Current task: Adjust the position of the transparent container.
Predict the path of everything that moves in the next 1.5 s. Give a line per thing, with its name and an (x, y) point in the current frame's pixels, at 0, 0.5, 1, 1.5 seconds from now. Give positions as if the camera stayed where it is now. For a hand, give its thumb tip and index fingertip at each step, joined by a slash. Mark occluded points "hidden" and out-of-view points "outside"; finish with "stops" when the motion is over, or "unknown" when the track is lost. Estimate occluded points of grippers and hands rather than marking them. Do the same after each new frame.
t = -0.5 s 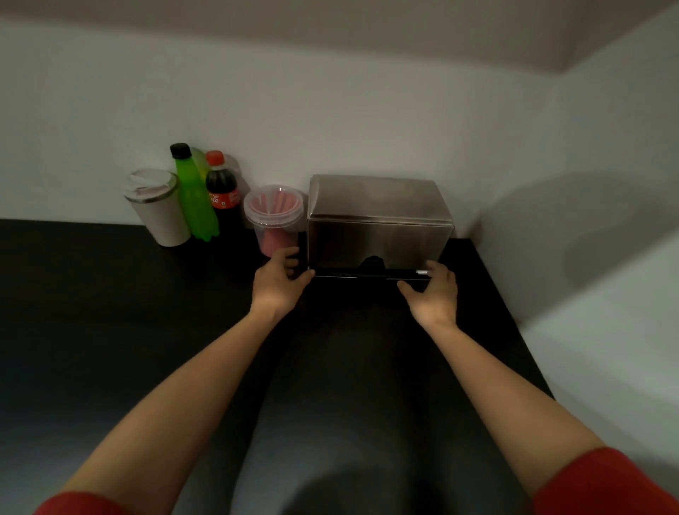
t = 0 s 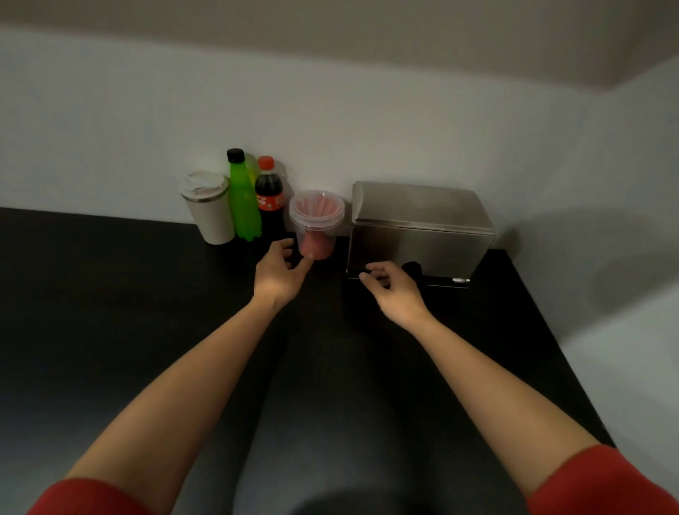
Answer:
left hand: (310, 254)/(288, 237) (304, 219)/(288, 212) (301, 212)/(294, 207) (298, 211)/(293, 207)
right hand: (360, 273)/(365, 264) (303, 248)/(325, 223) (300, 234)/(322, 210) (294, 237)/(318, 210)

